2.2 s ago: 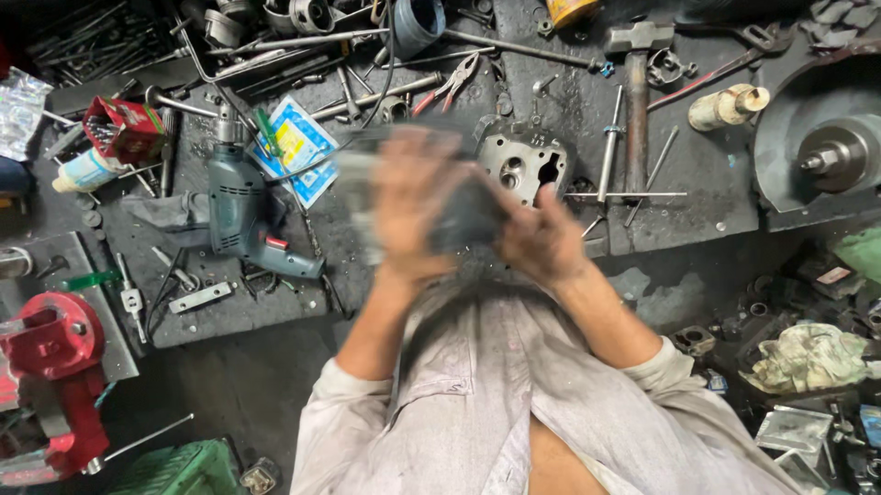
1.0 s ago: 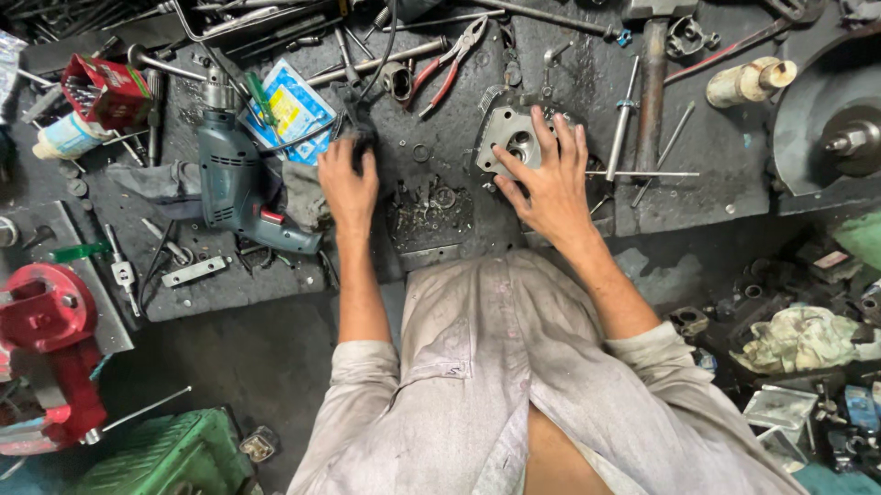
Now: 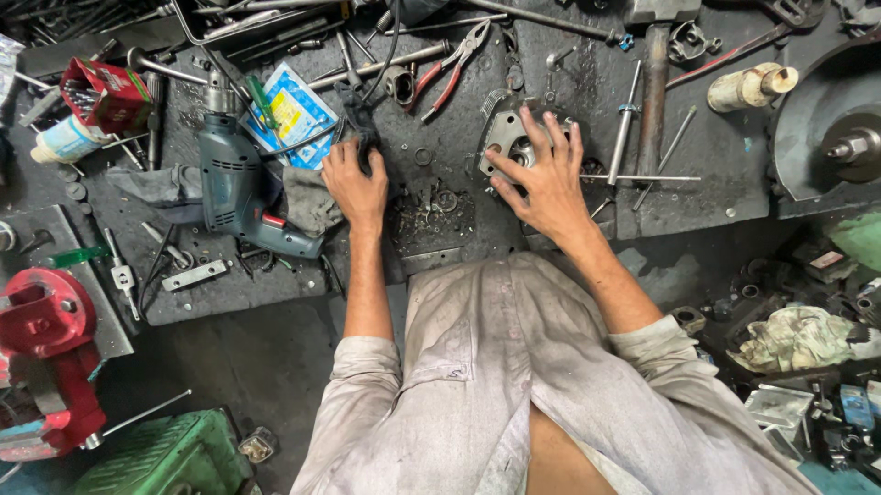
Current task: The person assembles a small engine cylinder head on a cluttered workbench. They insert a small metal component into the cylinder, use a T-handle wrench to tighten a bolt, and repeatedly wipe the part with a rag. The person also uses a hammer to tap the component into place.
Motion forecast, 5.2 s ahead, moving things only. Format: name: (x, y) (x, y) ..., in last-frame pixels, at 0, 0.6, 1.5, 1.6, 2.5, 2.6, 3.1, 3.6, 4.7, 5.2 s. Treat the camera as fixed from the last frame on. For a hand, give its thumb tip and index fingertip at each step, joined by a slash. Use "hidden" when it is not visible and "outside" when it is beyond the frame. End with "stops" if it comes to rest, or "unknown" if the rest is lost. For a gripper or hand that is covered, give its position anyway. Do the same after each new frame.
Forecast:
small steel engine valve: (556, 59) (556, 59) (556, 59) (556, 59) (556, 59) (556, 59) (588, 53) (652, 203) (620, 193) (486, 184)
left hand: (373, 154)/(357, 140) (375, 153)/(358, 139) (377, 152)/(359, 138) (377, 153)/(359, 139) (531, 88)/(532, 56) (565, 77)/(571, 29) (594, 72)/(602, 50) (633, 217)/(635, 211) (588, 209)/(580, 220) (465, 209)/(459, 208)
right hand: (493, 178)/(490, 151) (495, 180)/(493, 156) (493, 176)/(495, 151) (496, 174)/(497, 148) (665, 160)/(602, 142) (667, 176)/(613, 158) (689, 224)/(659, 168) (691, 247)/(664, 172) (588, 221)/(584, 196) (491, 193)/(492, 150)

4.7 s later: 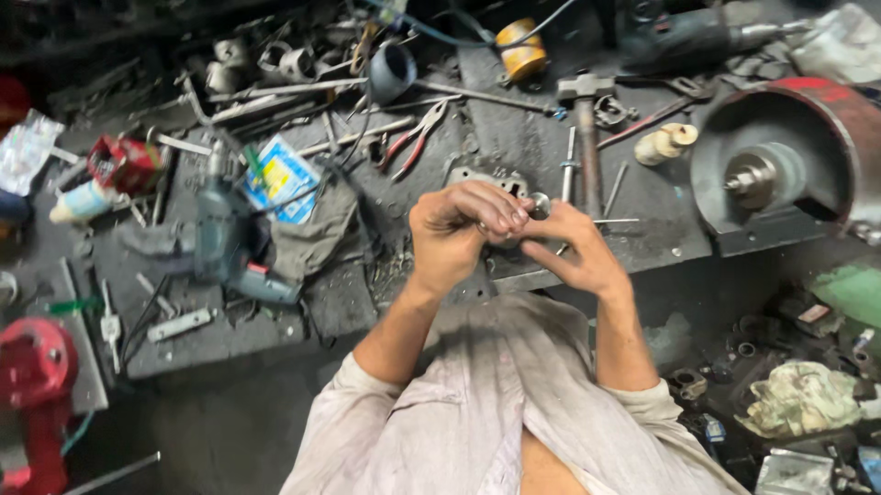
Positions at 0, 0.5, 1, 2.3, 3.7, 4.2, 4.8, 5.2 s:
small steel engine valve: (533, 206) (429, 209) (454, 222) (517, 225) (530, 238) stops
left hand: (507, 221)/(498, 227) (409, 228)/(403, 227) (433, 224)/(434, 216) (482, 234)/(484, 229) (508, 241)/(504, 242) (513, 243)/(506, 238) (509, 239)/(492, 226) (513, 242)/(486, 224)
right hand: (530, 246)/(523, 224) (451, 234)/(449, 198) (544, 200)/(493, 190) (534, 243)/(539, 212) (545, 256)/(542, 222) (547, 259)/(546, 230) stops

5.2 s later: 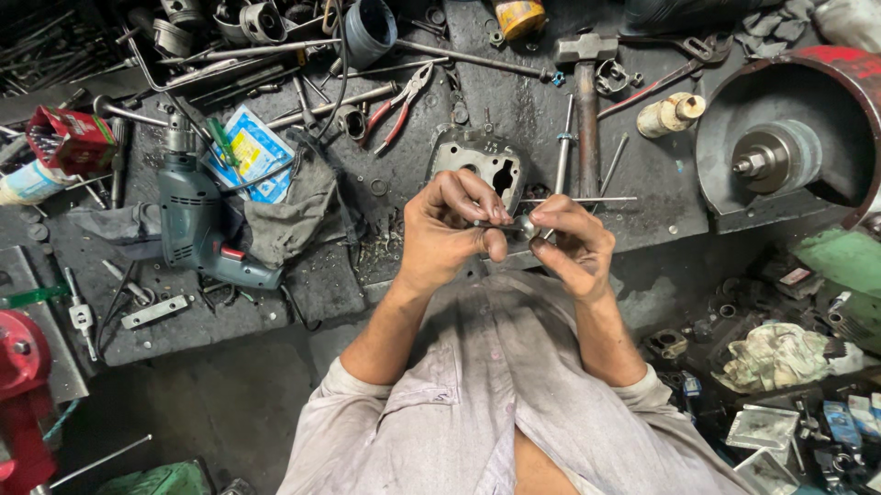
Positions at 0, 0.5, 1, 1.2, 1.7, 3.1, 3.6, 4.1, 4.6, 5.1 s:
left hand: (503, 239)/(474, 218) (502, 235)/(495, 223) (502, 234)/(494, 223) (502, 235)/(489, 219) (505, 236)/(474, 213) (504, 228)/(491, 217) (509, 238)/(481, 217) (511, 236)/(476, 212) (504, 233)/(487, 213) (502, 225)/(493, 219)

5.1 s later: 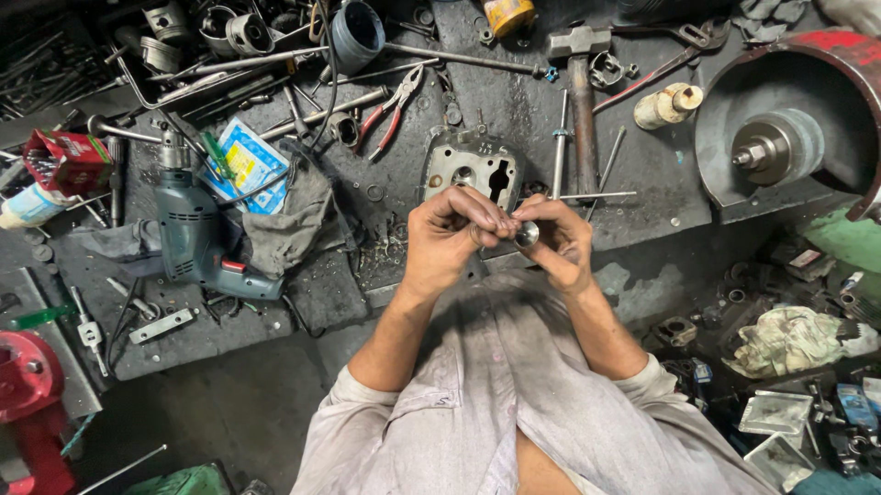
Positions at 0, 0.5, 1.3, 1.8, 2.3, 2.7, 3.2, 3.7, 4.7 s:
metal engine cylinder head: (471, 173) (471, 173) (471, 173) (471, 173) (471, 173) (471, 173) (454, 189) (461, 189) (481, 141)
small steel engine valve: (520, 232) (518, 231) (516, 230) (498, 204) (513, 199) (464, 183) (456, 188) (461, 190) hidden
left hand: (495, 231)/(486, 225) (492, 224)/(487, 225) (503, 245)/(475, 224) (488, 228)/(456, 219) (495, 261)/(490, 261) (443, 235)/(389, 180) (451, 237)/(410, 178) (452, 238)/(419, 184) (490, 125)/(440, 133)
right hand: (525, 243)/(522, 218) (523, 241)/(523, 217) (528, 242)/(525, 215) (521, 215)/(518, 195) (518, 190)/(546, 171) (462, 178)/(479, 156) (450, 185)/(461, 168) (471, 208)/(461, 187) (496, 84)/(481, 80)

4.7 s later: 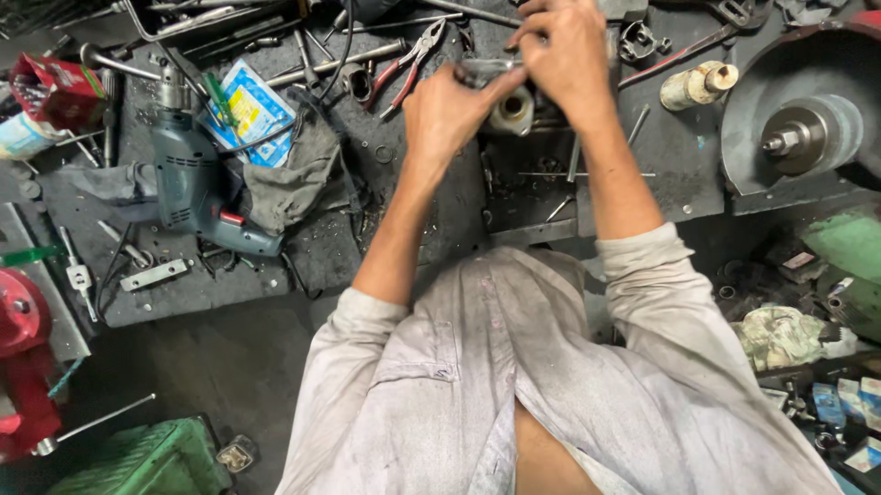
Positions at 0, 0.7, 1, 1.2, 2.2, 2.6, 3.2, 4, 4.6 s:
metal engine cylinder head: (512, 99) (542, 69) (548, 77) (547, 81) (553, 67) (551, 77) stops
left hand: (521, 84)/(464, 90) (553, 45)/(479, 49) (554, 50)/(480, 58) (552, 51)/(479, 65) (517, 109)/(523, 20) (538, 136)/(518, 25) (528, 122)/(523, 28) (540, 131)/(522, 32) (529, 121)/(526, 32)
right hand: (530, 40)/(513, 35) (548, 15)/(529, 22) (546, 17)/(527, 26) (554, 21)/(535, 28) (561, 18)/(539, 18) (558, 24)/(539, 38) (559, 17)/(538, 29) (560, 12)/(537, 30) (559, 13)/(537, 22)

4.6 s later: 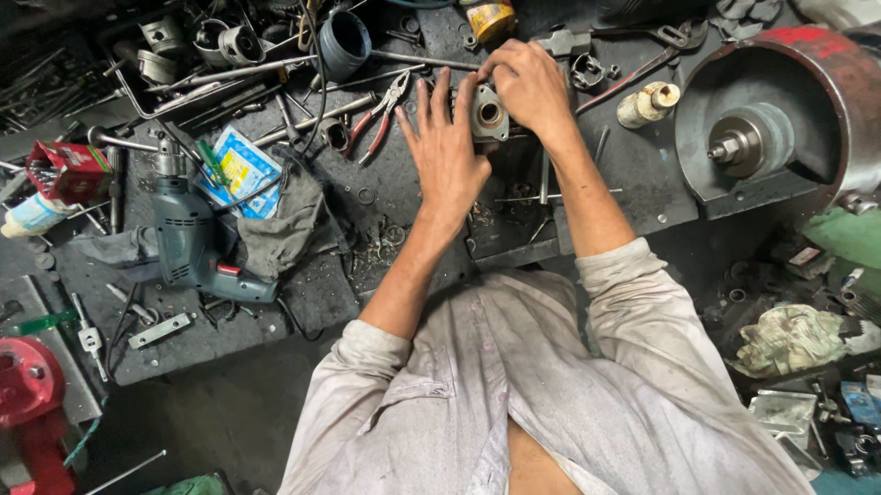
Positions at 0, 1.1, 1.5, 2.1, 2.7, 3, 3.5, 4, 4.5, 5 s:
metal engine cylinder head: (487, 111) (487, 116) (486, 114) (482, 119) (454, 182) (443, 186) (453, 188) (447, 200) (465, 227) (452, 235)
small steel engine valve: hidden hidden hidden hidden (449, 181) (438, 187) (482, 163) (529, 139) (495, 92) (491, 99)
left hand: (487, 152)/(467, 76) (485, 157)/(469, 78) (495, 159)/(471, 77) (475, 153)/(438, 92) (433, 207)/(448, 205) (425, 215)/(426, 209) (432, 221)/(416, 209) (408, 230)/(404, 212) (403, 267)/(407, 213) (401, 263)/(384, 191)
right hand: (491, 57)/(476, 67) (493, 62)/(479, 71) (495, 62)/(482, 76) (495, 72)/(485, 64) (489, 188)/(482, 166) (440, 202)/(435, 176) (543, 42)/(538, 11) (521, 134)/(516, 132) (487, 83)/(486, 73) (533, 121)/(546, 101)

